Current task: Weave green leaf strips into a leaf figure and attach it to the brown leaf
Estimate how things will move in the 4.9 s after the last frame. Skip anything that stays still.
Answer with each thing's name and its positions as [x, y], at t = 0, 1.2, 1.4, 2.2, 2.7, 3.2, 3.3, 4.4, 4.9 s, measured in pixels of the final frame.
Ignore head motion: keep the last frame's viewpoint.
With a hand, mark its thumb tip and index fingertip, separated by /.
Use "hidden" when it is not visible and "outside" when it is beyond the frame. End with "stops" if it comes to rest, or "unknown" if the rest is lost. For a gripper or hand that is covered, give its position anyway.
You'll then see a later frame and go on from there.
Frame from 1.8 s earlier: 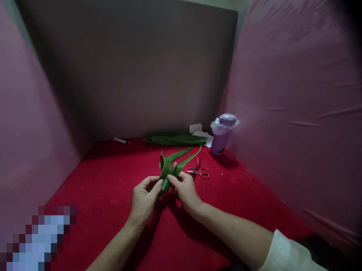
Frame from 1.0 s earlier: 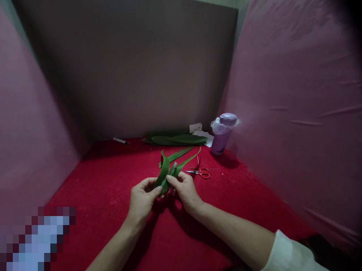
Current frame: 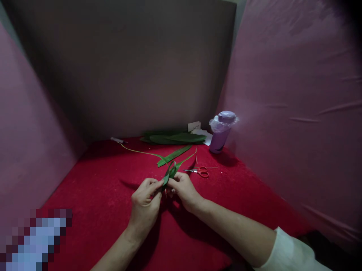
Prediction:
woven green leaf figure: [169, 177] [167, 178] [166, 178] [167, 178] [165, 178] [157, 178] stops
left hand: [161, 190]/[169, 182] [163, 185]/[164, 177] [160, 182]/[161, 179] [166, 186]/[165, 181] [162, 185]/[165, 184] [160, 182]/[162, 180] [162, 183]/[164, 182] [164, 185]/[163, 181] [164, 185]/[163, 184]
right hand: [165, 180]/[167, 185] [167, 174]/[170, 180] [166, 175]/[168, 181] [163, 185]/[164, 187] [163, 188]/[165, 180] [166, 183]/[165, 170] [167, 179]/[168, 176] [166, 192]/[159, 190] [171, 183]/[164, 177]

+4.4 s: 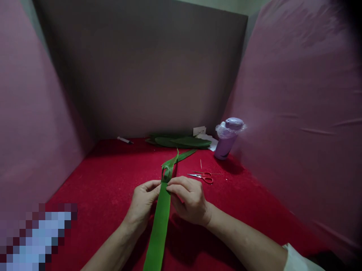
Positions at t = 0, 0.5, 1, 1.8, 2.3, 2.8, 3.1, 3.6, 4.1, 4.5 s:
woven green leaf figure: [165, 182] [165, 182] [168, 185] [157, 181] [157, 179] [166, 182] [167, 185] [167, 185] [156, 180] [157, 179]
left hand: [170, 187]/[169, 183] [170, 187]/[168, 187] [174, 191]/[171, 191] [156, 178]/[156, 179] [158, 180]/[157, 178] [168, 184]/[171, 186] [170, 186]/[174, 190] [168, 186]/[169, 186] [158, 179]/[157, 180] [158, 180]/[159, 182]
right hand: [172, 195]/[165, 192] [177, 185]/[170, 179] [173, 176]/[174, 180] [162, 198]/[167, 198] [167, 199]/[162, 201] [173, 177]/[172, 178] [171, 181]/[172, 183] [172, 180]/[170, 181] [164, 200]/[161, 200] [165, 197]/[161, 200]

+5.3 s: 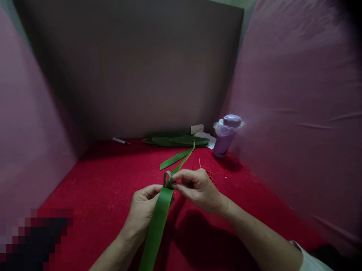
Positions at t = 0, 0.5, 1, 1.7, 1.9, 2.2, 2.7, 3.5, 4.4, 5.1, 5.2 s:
woven green leaf figure: [167, 188] [169, 191] [171, 192] [170, 194] [170, 190] [172, 194] [174, 194] [161, 184] [166, 188] [170, 186] [170, 186]
left hand: [171, 195]/[170, 193] [173, 196]/[173, 192] [175, 196]/[175, 194] [175, 198]/[175, 196] [172, 197]/[171, 201] [177, 199]/[173, 205] [178, 206]/[173, 208] [164, 187]/[165, 189] [167, 191]/[169, 193] [170, 193]/[170, 201] [169, 194]/[170, 201]
right hand: [174, 186]/[172, 186] [175, 190]/[172, 193] [172, 191]/[173, 193] [170, 189]/[172, 194] [177, 176]/[178, 179] [169, 184]/[171, 183] [172, 179]/[173, 184] [179, 189]/[176, 178] [173, 172]/[173, 177] [182, 160]/[171, 161] [182, 160]/[172, 161]

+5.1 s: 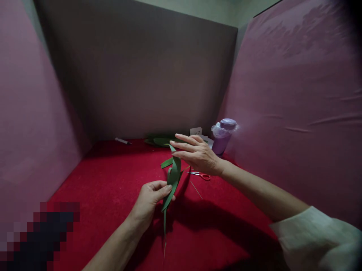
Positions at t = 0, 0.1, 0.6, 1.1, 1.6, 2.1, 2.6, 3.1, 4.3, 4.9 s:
left hand: [173, 186]/[173, 193] [172, 186]/[174, 193] [172, 184]/[173, 187] [172, 184]/[173, 187] [171, 184]/[174, 187] stops
right hand: [184, 157]/[174, 158] [184, 157]/[175, 158] [189, 164]/[186, 165] [177, 171]/[179, 175] [175, 170]/[179, 174] [177, 168]/[176, 169] [176, 178]/[169, 176] [174, 176]/[171, 176] [175, 176]/[175, 178] [176, 177]/[177, 175]

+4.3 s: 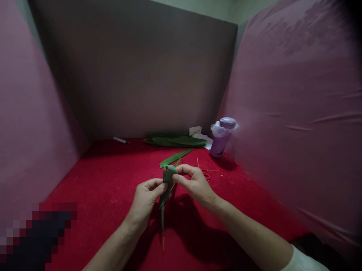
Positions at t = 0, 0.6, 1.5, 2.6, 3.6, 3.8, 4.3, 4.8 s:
left hand: [170, 184]/[172, 184] [171, 185]/[173, 185] [171, 186]/[173, 183] [170, 184]/[173, 186] [170, 184]/[168, 174] [167, 183]/[165, 173] [167, 181]/[165, 174] [167, 182]/[164, 176]
right hand: [173, 176]/[173, 178] [174, 177]/[175, 175] [177, 172]/[175, 166] [178, 182]/[173, 166] [178, 183]/[168, 178] [178, 184]/[173, 184] [177, 187]/[177, 190] [176, 191]/[180, 194]

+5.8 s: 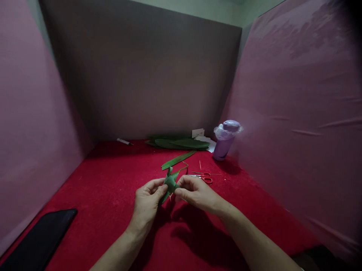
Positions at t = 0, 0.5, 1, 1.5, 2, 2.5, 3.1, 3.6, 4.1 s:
left hand: [170, 185]/[168, 179] [171, 186]/[168, 181] [169, 184]/[165, 183] [170, 185]/[173, 188] [171, 185]/[170, 187] [169, 185]/[169, 187] [170, 187]/[168, 187] [171, 188]/[170, 189] [174, 190]/[172, 190]
right hand: [174, 191]/[178, 193] [172, 187]/[180, 193] [171, 187]/[174, 191] [175, 184]/[177, 189] [175, 183]/[178, 191] [174, 186]/[177, 194] [175, 189]/[176, 195] [173, 186]/[176, 190] [173, 186]/[178, 193]

